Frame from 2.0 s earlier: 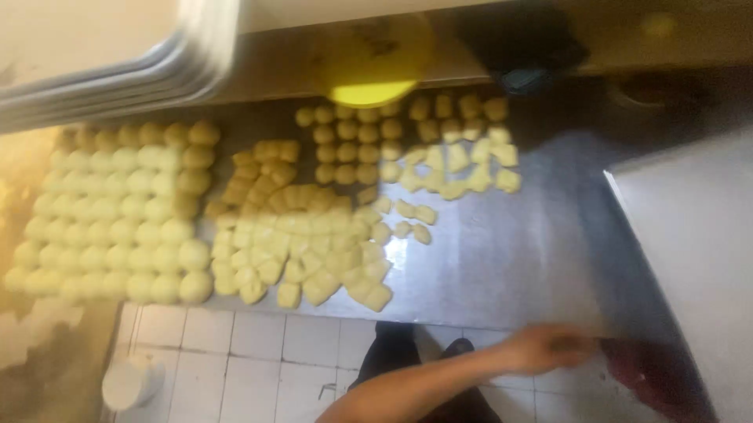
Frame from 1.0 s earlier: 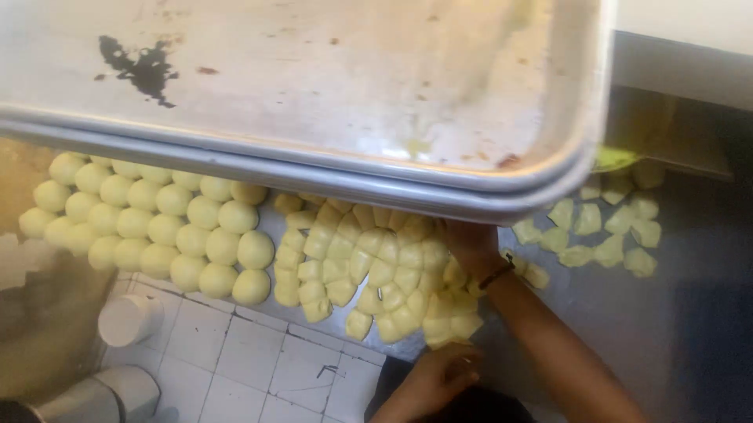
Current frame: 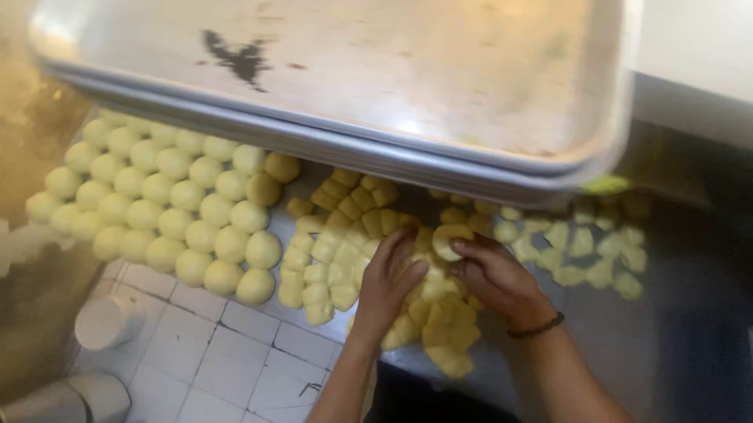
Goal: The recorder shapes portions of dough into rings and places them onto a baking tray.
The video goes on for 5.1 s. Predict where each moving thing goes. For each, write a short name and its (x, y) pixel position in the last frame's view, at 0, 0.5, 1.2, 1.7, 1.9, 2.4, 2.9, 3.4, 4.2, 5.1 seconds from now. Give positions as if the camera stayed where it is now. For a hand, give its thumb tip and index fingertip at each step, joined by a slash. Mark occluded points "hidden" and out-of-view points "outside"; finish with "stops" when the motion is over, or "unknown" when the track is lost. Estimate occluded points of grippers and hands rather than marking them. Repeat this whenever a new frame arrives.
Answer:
small pale dough portion: (452, 241) (678, 387) outside outside outside outside outside outside outside outside
left hand: (420, 265)/(411, 233) (617, 357)/(591, 263) outside (741, 411)/outside outside outside outside outside outside outside
right hand: (467, 239)/(452, 226) (612, 352)/(593, 335) outside/(727, 400) outside/(752, 376) outside outside outside outside outside outside

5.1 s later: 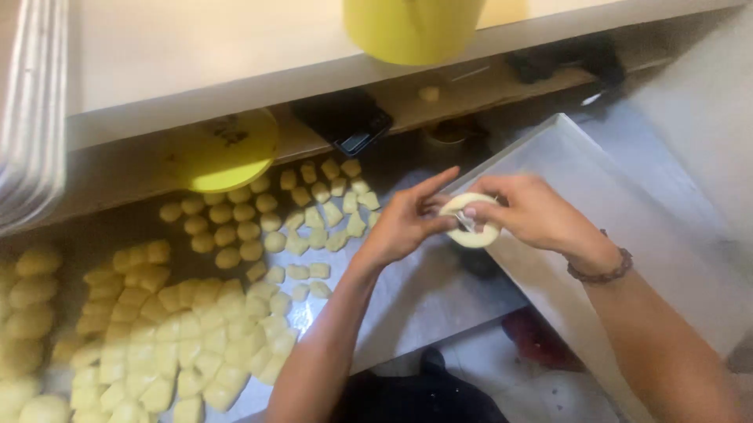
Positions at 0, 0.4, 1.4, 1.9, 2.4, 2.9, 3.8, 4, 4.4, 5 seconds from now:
small pale dough portion: (472, 220) (468, 220) (501, 301) (513, 390) hidden hidden (574, 304) (624, 324) (731, 317) (746, 291)
left hand: (454, 232)/(455, 174) (453, 216)/(457, 212) (476, 291)/(480, 279) (391, 224)/(380, 207) (382, 149)/(399, 129) (447, 136)/(421, 104) (553, 304)/(576, 238) (586, 321)/(620, 273) (697, 348)/(687, 278) (703, 294)/(706, 259)
right hand: (468, 216)/(461, 215) (492, 220)/(466, 222) (514, 299)/(504, 305) (525, 393)/(521, 385) unknown

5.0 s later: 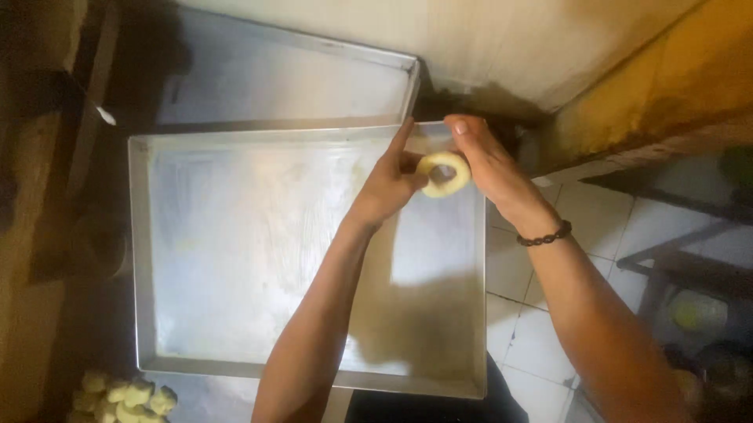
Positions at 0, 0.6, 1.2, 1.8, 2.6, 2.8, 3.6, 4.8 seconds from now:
small pale dough portion: (442, 174) (433, 171) (485, 171) stops
left hand: (431, 185)/(412, 123) (418, 196)/(415, 130) outside outside outside outside outside outside
right hand: (463, 127)/(440, 131) (460, 133)/(458, 110) unknown

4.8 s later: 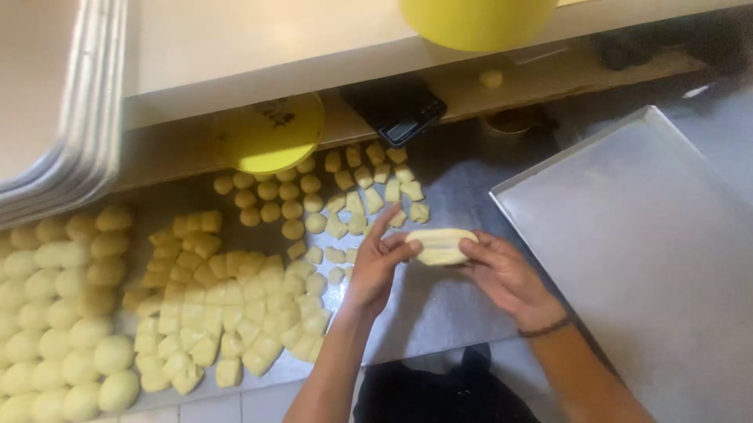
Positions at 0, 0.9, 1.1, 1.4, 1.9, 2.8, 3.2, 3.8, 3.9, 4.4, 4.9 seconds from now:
small pale dough portion: (441, 247) (472, 233) (477, 239) (481, 235) (503, 242) (592, 237) (654, 255) (627, 280) (646, 300) outside outside
left hand: (420, 250)/(407, 209) (458, 251)/(457, 190) (465, 251)/(474, 226) (463, 235)/(468, 218) (494, 244)/(501, 229) (548, 232)/(556, 217) (594, 270)/(626, 225) (581, 243)/(591, 248) (586, 260)/(592, 266) (707, 382)/(711, 297) outside
right hand: (468, 242)/(445, 236) (483, 242)/(473, 178) (497, 233)/(501, 169) (506, 233)/(483, 229) (519, 242)/(508, 210) (615, 240)/(571, 230) (649, 238)/(648, 190) (624, 279)/(593, 265) (637, 296)/(601, 285) (709, 343)/(692, 339) outside

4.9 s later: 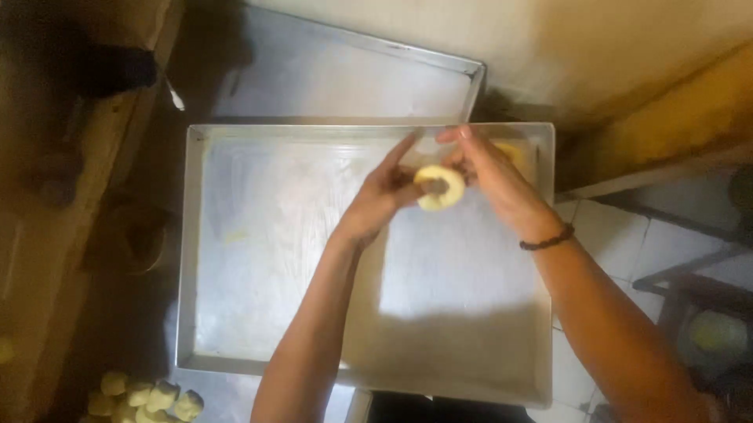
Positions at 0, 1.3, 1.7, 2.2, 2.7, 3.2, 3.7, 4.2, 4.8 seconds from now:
small pale dough portion: (439, 187) hidden hidden hidden hidden hidden hidden hidden (343, 337)
left hand: (429, 193)/(415, 137) outside outside outside outside outside outside outside outside
right hand: (467, 134)/(434, 148) (295, 288)/(309, 304) outside outside outside outside outside outside outside

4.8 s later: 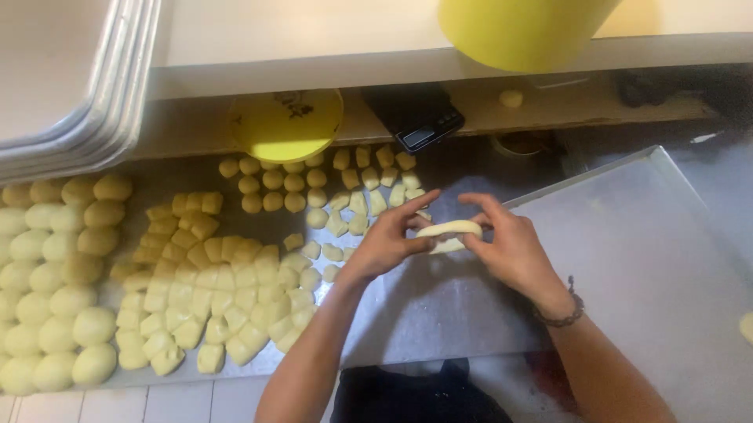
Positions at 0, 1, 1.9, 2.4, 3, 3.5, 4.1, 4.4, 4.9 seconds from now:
small pale dough portion: (448, 236) (465, 232) (473, 242) (487, 235) (543, 248) (522, 252) (611, 307) (736, 347) (752, 274)
left hand: (436, 249)/(440, 191) (453, 256)/(467, 220) (457, 261)/(467, 215) (484, 234)/(492, 215) (521, 264)/(533, 242) (513, 226)/(515, 239) (596, 331)/(589, 262) (699, 345)/(739, 294) (714, 275)/(721, 243)
right hand: (461, 236)/(459, 205) (482, 230)/(481, 181) (492, 257)/(476, 248) (509, 251)/(494, 225) (559, 239)/(560, 188) (543, 258)/(521, 247) (596, 305)/(585, 298) outside/(719, 326) outside

